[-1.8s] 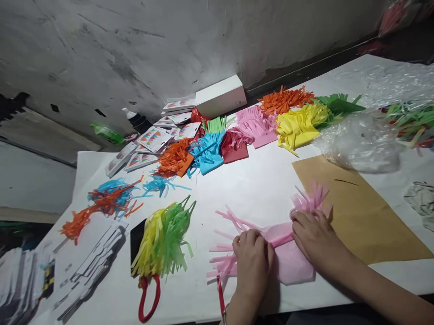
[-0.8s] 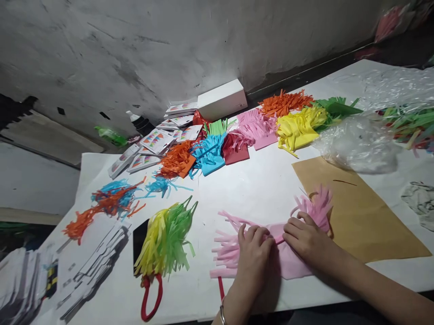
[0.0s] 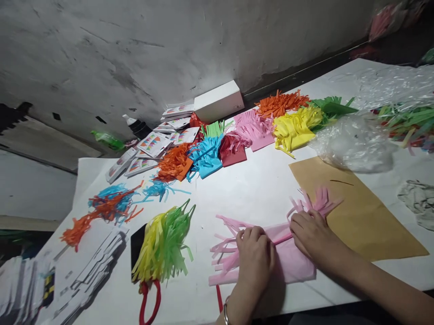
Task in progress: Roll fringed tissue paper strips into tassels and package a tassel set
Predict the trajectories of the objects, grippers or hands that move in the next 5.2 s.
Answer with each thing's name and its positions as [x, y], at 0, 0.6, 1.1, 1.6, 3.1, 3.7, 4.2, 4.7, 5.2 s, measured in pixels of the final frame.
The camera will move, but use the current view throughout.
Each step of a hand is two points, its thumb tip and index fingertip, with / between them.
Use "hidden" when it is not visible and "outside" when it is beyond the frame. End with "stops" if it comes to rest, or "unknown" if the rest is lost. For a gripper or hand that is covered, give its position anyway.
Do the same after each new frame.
pink tissue paper tassel: [283, 238] [277, 232] [342, 194] [376, 244] hidden [376, 240] [316, 265] [310, 271] [303, 288]
left hand: [267, 242]/[271, 245] [270, 235]/[274, 242] [279, 248]/[283, 231] [330, 239]/[348, 233] [346, 154]/[341, 149] [381, 210]/[361, 207] [318, 271]/[318, 272] [307, 280]/[312, 281] [310, 292]/[301, 297]
right hand: [296, 230]/[293, 235] [284, 233]/[282, 240] [356, 186]/[339, 188] outside/[386, 252] unknown

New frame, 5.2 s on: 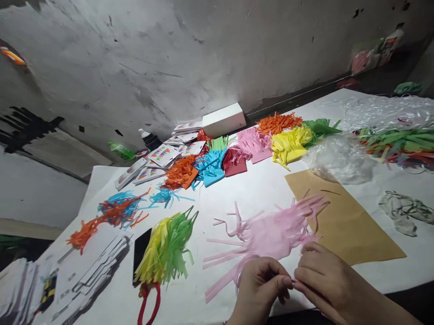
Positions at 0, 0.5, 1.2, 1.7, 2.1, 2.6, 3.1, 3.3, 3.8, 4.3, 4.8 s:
pink tissue paper tassel: [294, 283] [178, 226] [167, 227] stops
pink fringed tissue sheet: [273, 235] [273, 235] [265, 241] [275, 246] [272, 242] [276, 250] [274, 248] [271, 248] [276, 249] [276, 248] [272, 254]
left hand: [296, 278]/[290, 288] [140, 252]/[133, 260] [270, 265]/[274, 264] [261, 258]/[267, 261] [260, 245]/[262, 247] [271, 263]/[277, 267] [261, 253]/[264, 260] [267, 256]/[266, 253] [268, 260]/[272, 265] [263, 257]/[269, 260] [271, 259]/[275, 265]
right hand: [299, 279]/[303, 297] [288, 256]/[272, 245] [288, 264]/[276, 259] [294, 249]/[288, 247] [291, 256]/[277, 250] [295, 258]/[284, 260] [291, 246]/[284, 246] [289, 255]/[282, 260] [296, 251]/[289, 257] [286, 238]/[289, 246] [282, 255]/[280, 264]

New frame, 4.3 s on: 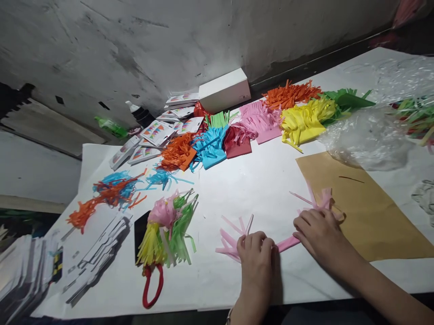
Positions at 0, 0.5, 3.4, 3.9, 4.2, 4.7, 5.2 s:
pink fringed tissue sheet: [287, 243] [283, 250] hidden hidden hidden [317, 270] [315, 283]
left hand: [268, 245]/[275, 249] [277, 249]/[282, 255] [342, 150]/[346, 152] [383, 149]/[354, 153] [363, 213]/[339, 212] [327, 279]/[309, 277] [324, 293]/[308, 290]
right hand: [296, 228]/[298, 236] [292, 248]/[287, 255] unknown

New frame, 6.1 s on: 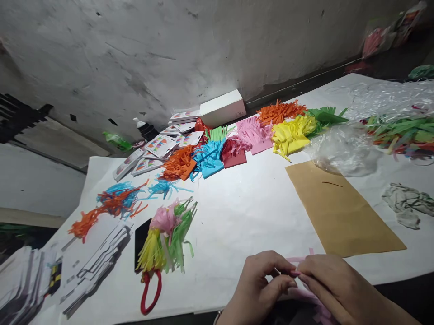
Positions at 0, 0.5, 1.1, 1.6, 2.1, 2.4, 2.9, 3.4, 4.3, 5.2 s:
pink tissue paper tassel: [164, 218] [164, 218] [164, 218] [132, 268] [142, 260] [156, 255] stops
pink fringed tissue sheet: [296, 274] [278, 272] outside outside [114, 274] [151, 262] stops
stack of red fringed tissue: [233, 153] [233, 153] [233, 153] [233, 153] [233, 153] [233, 153] [228, 162] [238, 198] [246, 212] [247, 213]
left hand: [295, 276]/[297, 280] [270, 278]/[279, 279] [151, 298]/[169, 290] [115, 302]/[128, 283] [169, 231]/[174, 237] [188, 209]/[192, 199] [228, 177]/[222, 159] unknown
right hand: [307, 276]/[303, 294] [294, 279]/[296, 289] [180, 233]/[171, 238] [146, 266]/[149, 271] [228, 226]/[224, 232] [235, 187]/[231, 186] [233, 163]/[232, 165] [235, 210]/[222, 205] [233, 221]/[230, 226] [240, 218]/[235, 227]

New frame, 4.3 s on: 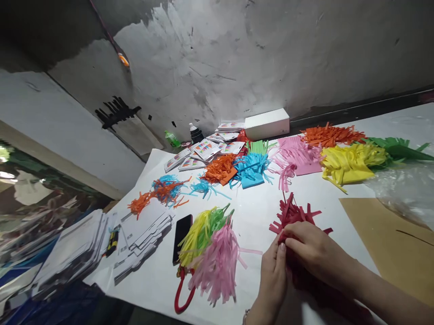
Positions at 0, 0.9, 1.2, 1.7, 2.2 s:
stack of red fringed tissue: [298, 237] [298, 238] [298, 238] [305, 253] [305, 252]
left hand: [283, 241]/[291, 235] [287, 244]/[296, 242] [287, 246]/[293, 240] [288, 244]/[296, 239] [288, 251]/[296, 240]
right hand: [291, 244]/[285, 248] [297, 243]/[289, 252] [299, 242]/[295, 252] [297, 244]/[305, 251] [306, 238]/[296, 238]

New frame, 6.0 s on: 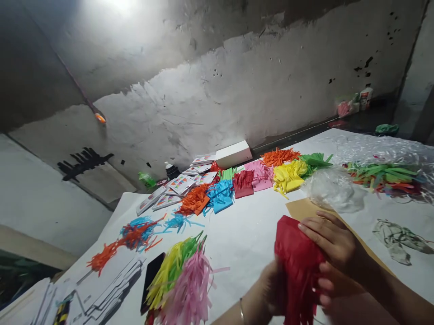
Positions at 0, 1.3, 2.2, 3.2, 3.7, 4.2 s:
red fringed tissue sheet: [297, 262] [284, 274] [292, 276] [284, 277] [284, 274] [288, 279]
right hand: [318, 235]/[300, 227] [298, 292]/[296, 295] unknown

